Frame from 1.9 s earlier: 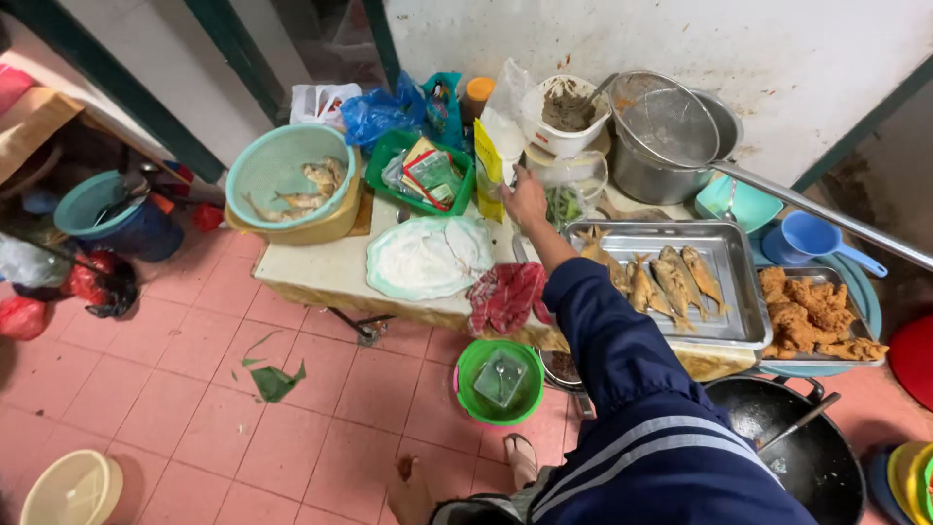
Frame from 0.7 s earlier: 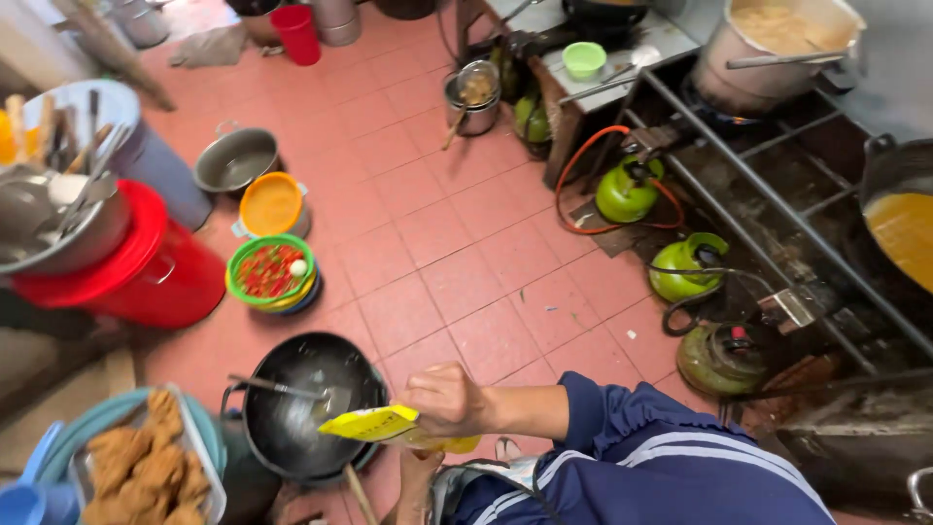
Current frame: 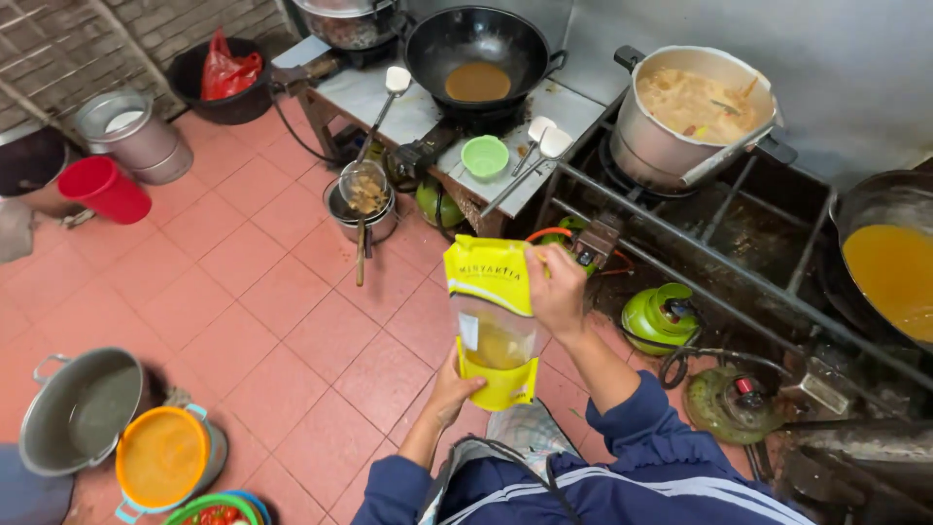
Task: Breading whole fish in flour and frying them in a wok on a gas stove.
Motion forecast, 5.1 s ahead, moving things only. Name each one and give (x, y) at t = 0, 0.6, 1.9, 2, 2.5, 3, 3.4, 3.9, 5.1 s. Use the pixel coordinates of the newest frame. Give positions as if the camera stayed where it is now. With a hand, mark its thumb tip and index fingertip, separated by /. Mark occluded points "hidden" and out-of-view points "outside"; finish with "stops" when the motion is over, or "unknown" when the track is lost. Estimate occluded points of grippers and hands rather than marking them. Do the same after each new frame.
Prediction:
yellow cooking oil pouch: (493, 321) (540, 205) (548, 200) (551, 202) (563, 184) (559, 203) (579, 178) (554, 173) outside
left hand: (489, 382)/(476, 337) (511, 229)/(520, 220) (511, 201)/(523, 197) (516, 204)/(527, 201) (535, 195)/(545, 192) (536, 210)/(546, 208) (557, 192)/(564, 191) (529, 185)/(540, 181) (514, 483)/(522, 487)
right hand: (530, 252)/(531, 255) (563, 109)/(567, 114) (559, 119)/(563, 129) (565, 121)/(568, 132) (574, 95)/(577, 104) (562, 119)/(565, 127) (584, 87)/(586, 96) (554, 82)/(556, 84) outside

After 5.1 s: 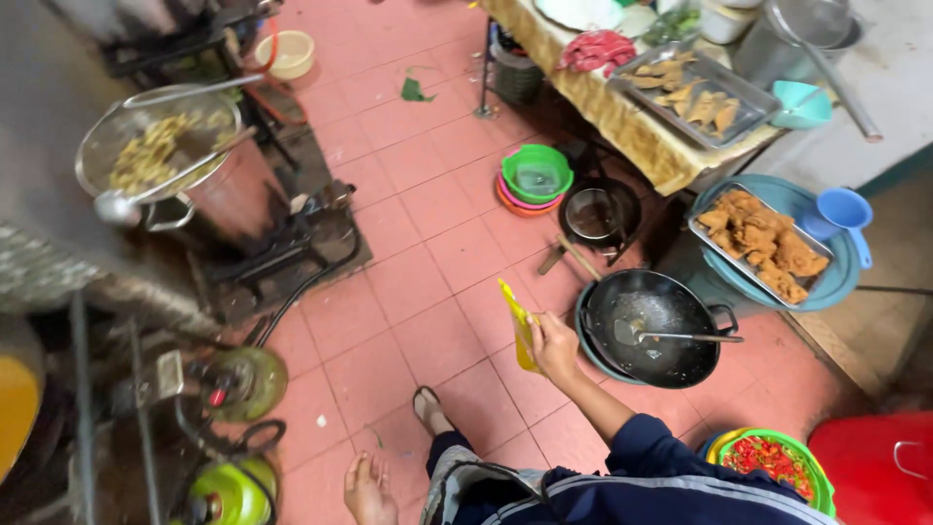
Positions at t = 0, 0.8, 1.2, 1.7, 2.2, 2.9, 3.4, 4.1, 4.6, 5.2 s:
yellow cooking oil pouch: (520, 328) (583, 69) outside outside outside outside outside outside hidden hidden
mint green oval plate of flour: (577, 10) (577, 10) (577, 10) (577, 10) (577, 10) (538, 42) (537, 49) (533, 78) (515, 156) (571, 248)
flour-coated whole fish: hidden hidden (568, 45) (568, 45) (568, 45) (564, 52) (565, 56) (553, 91) (530, 141) (595, 220)
flour-coated whole fish: hidden hidden hidden (552, 61) (552, 61) (549, 68) (547, 76) (539, 116) (522, 194) (572, 289)
left hand: (367, 456)/(361, 449) (385, 135)/(394, 142) (362, 105)/(371, 110) outside/(383, 5) outside (506, 20)/(507, 26) (509, 16)/(513, 20) (536, 25)/(539, 49) (541, 99)/(538, 123) (620, 194)/(608, 219)
right hand: (529, 320)/(530, 321) (610, 24)/(612, 36) outside outside outside (548, 28)/(542, 37) (535, 53)/(538, 58) (511, 55)/(511, 63) (524, 127)/(526, 135) (583, 218)/(597, 213)

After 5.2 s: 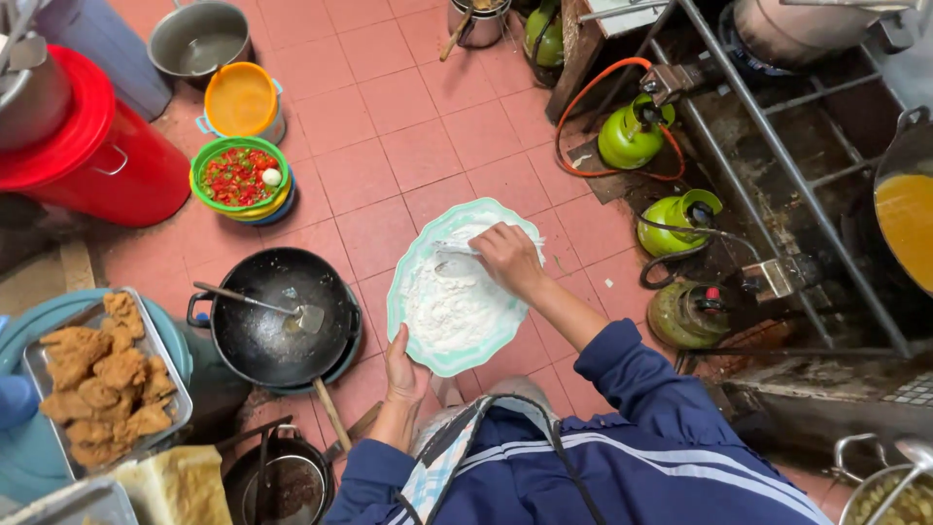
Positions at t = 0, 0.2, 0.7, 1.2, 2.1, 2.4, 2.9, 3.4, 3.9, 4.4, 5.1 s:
mint green oval plate of flour: (464, 287) (444, 229) (444, 142) (471, 28) outside outside outside outside outside outside outside
flour-coated whole fish: (474, 241) (451, 180) (450, 72) outside outside outside outside outside outside stops
flour-coated whole fish: (459, 265) (443, 219) (446, 142) (476, 36) outside outside outside outside outside outside outside
black gas stove knob: hidden hidden outside outside outside outside outside outside outside (635, 8) (621, 33)
left hand: (403, 322)/(419, 304) (382, 262)/(398, 248) (383, 158)/(401, 153) (411, 35)/(427, 35) outside outside outside outside outside outside outside
right hand: (478, 257)/(472, 245) (464, 216)/(451, 187) (451, 109)/(443, 82) outside outside outside outside outside outside (653, 9)/outside (634, 53)/(634, 48)

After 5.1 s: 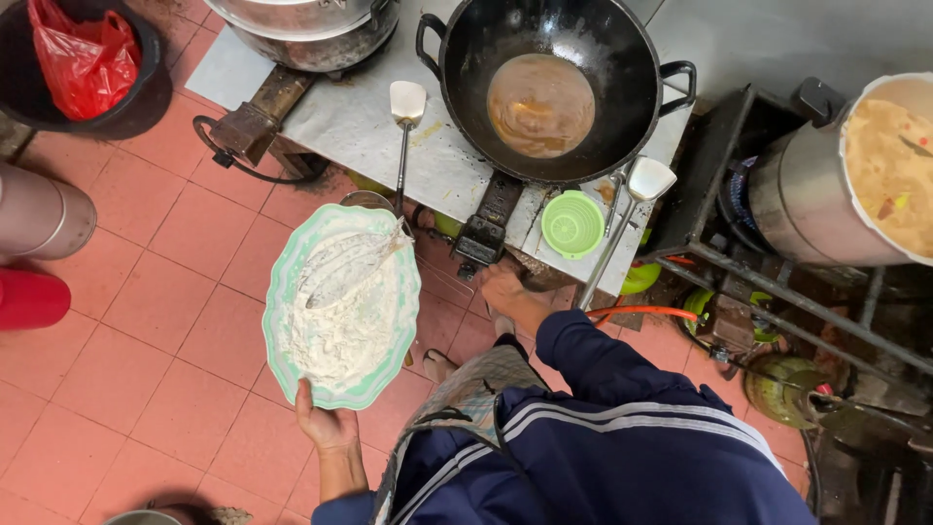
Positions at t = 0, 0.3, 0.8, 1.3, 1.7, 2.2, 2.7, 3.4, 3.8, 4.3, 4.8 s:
mint green oval plate of flour: (343, 306) (343, 296) (360, 292) (355, 292) (363, 295) (364, 297) (368, 296) (368, 290) (367, 287) (375, 283) (359, 279)
flour-coated whole fish: (347, 277) (345, 271) (345, 272) (358, 274) (347, 282) (352, 283) (348, 282) (339, 288) (336, 279) (369, 234) (505, 158)
flour-coated whole fish: (337, 264) (340, 257) (354, 255) (361, 253) (355, 261) (354, 264) (357, 263) (353, 265) (360, 254) (362, 243) (363, 233)
flour-coated whole fish: (331, 251) (333, 244) (350, 241) (355, 238) (359, 246) (358, 248) (360, 246) (360, 246) (376, 235) (370, 226) (364, 218)
left hand: (299, 378)/(305, 352) (293, 363)/(303, 341) (296, 345)/(311, 325) (294, 343)/(308, 323) (300, 345)/(317, 326) (300, 345)/(318, 326) (304, 343)/(322, 324) (301, 339)/(319, 319) (304, 335)/(320, 316) (307, 333)/(327, 316) (307, 338)/(316, 320)
right hand: (499, 273)/(498, 271) (476, 265)/(468, 255) (372, 282)/(366, 257) (345, 324)/(341, 314) (364, 306)/(350, 280) (366, 304)/(380, 275) (367, 307)/(372, 276) (365, 301)/(363, 277) (361, 279)/(355, 271) (391, 249)/(389, 232) (511, 171)/(512, 160)

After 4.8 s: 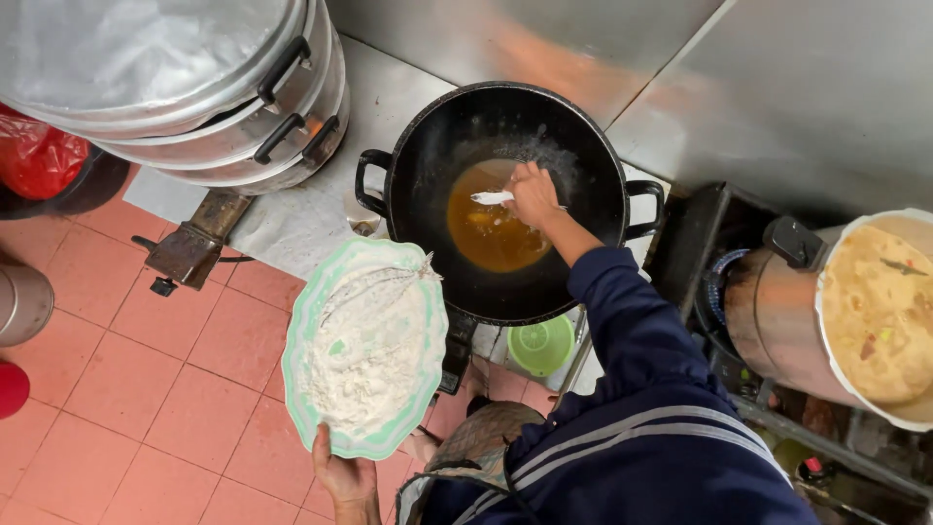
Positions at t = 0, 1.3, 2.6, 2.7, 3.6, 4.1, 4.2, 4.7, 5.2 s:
mint green oval plate of flour: (364, 349) (386, 366) (394, 371) (396, 370) (375, 365) (365, 373) (365, 374) (388, 383) (388, 386)
flour-coated whole fish: (497, 197) (527, 228) (527, 228) (527, 228) (527, 228) hidden hidden hidden hidden
flour-coated whole fish: (362, 299) (378, 385) (377, 408) (377, 385) (506, 268) (500, 249) (500, 246) (515, 302) (515, 302)
flour-coated whole fish: (360, 283) (379, 321) (397, 317) (397, 310) (384, 312) (375, 318) (373, 317) (390, 336) (387, 382)
left hand: (321, 426)/(326, 400) (333, 441)/(342, 408) (340, 439)/(352, 408) (340, 439)/(352, 408) (328, 446)/(339, 415) (324, 455)/(329, 424) (323, 459)/(328, 428) (337, 460)/(346, 427) (339, 460)/(347, 428)
right hand: (504, 205)/(504, 194) (393, 386)/(378, 357) (393, 382)/(379, 362) (394, 365)/(383, 352) (511, 267)/(515, 255) (516, 239)/(516, 236) (518, 231)/(519, 225) (405, 348)/(398, 326) (405, 416)/(396, 396)

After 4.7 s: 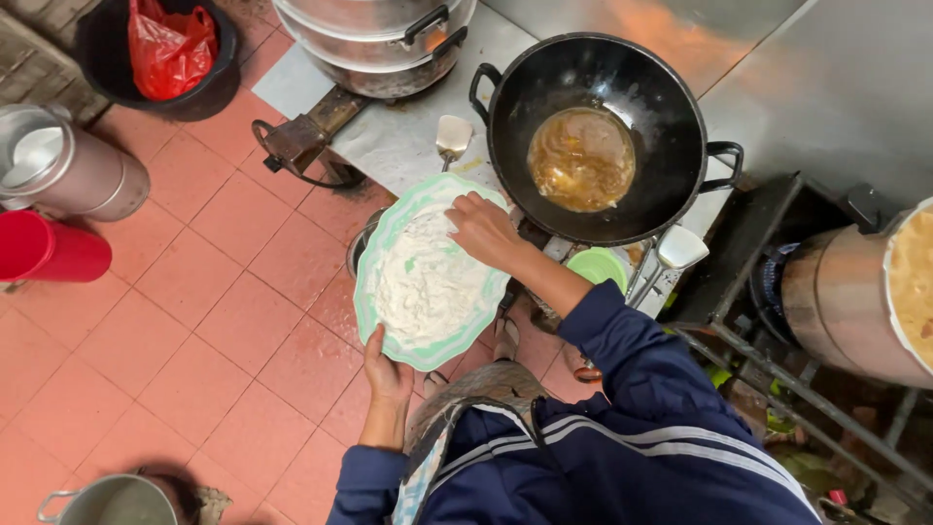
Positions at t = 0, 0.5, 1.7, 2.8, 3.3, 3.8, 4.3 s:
mint green oval plate of flour: (432, 271) (432, 274) (446, 278) (461, 263) (443, 256) (392, 272) (404, 258)
flour-coated whole fish: (442, 223) (431, 269) (437, 265) (447, 251) (507, 154) (541, 141) (539, 140)
left hand: (380, 326)/(388, 305) (381, 327)/(389, 307) (391, 330)/(400, 310) (404, 310)/(414, 292) (390, 311)/(398, 292) (355, 337)/(358, 320) (362, 317)/(364, 300)
right hand: (453, 237)/(450, 215) (442, 303)/(437, 284) (452, 279)/(445, 253) (454, 269)/(458, 243) (510, 173)/(512, 151) (545, 153)/(545, 136) (550, 146)/(552, 130)

